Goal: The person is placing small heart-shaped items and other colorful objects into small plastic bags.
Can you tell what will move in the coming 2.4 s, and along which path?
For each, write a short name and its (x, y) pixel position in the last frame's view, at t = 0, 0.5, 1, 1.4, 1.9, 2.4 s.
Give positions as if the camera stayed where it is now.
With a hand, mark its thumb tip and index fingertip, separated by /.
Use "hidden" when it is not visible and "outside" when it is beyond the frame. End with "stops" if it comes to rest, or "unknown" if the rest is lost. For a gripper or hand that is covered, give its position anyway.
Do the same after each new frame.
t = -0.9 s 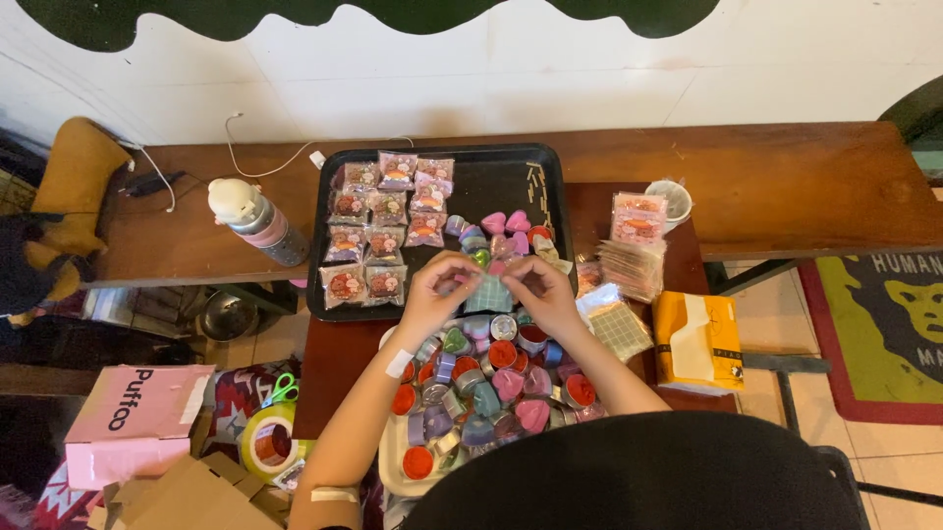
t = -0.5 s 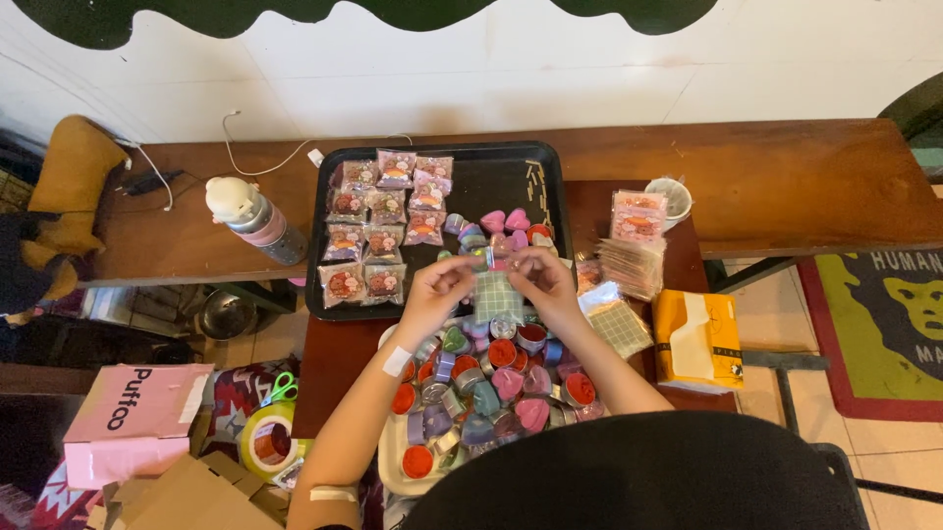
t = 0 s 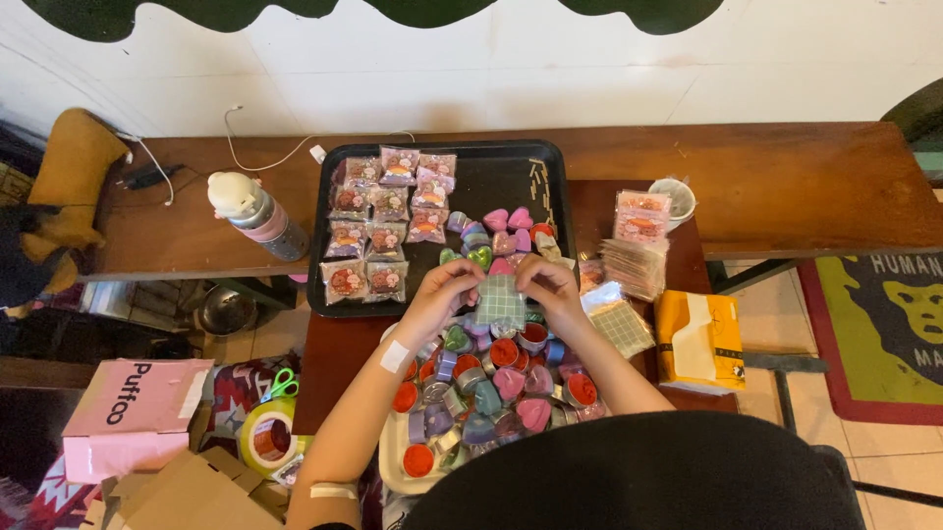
small green checkered plastic bag: (500, 300) (500, 294) (497, 288) (425, 233) (423, 261) (419, 261)
left hand: (473, 279)/(478, 276) (482, 283)/(486, 263) (478, 282)/(484, 261) (435, 257)/(420, 216) (422, 283)/(420, 250) (448, 306)/(443, 294)
right hand: (518, 285)/(522, 289) (515, 285)/(527, 281) (515, 279)/(523, 245) (521, 267)/(530, 238) (535, 258)/(541, 238) (523, 266)/(523, 256)

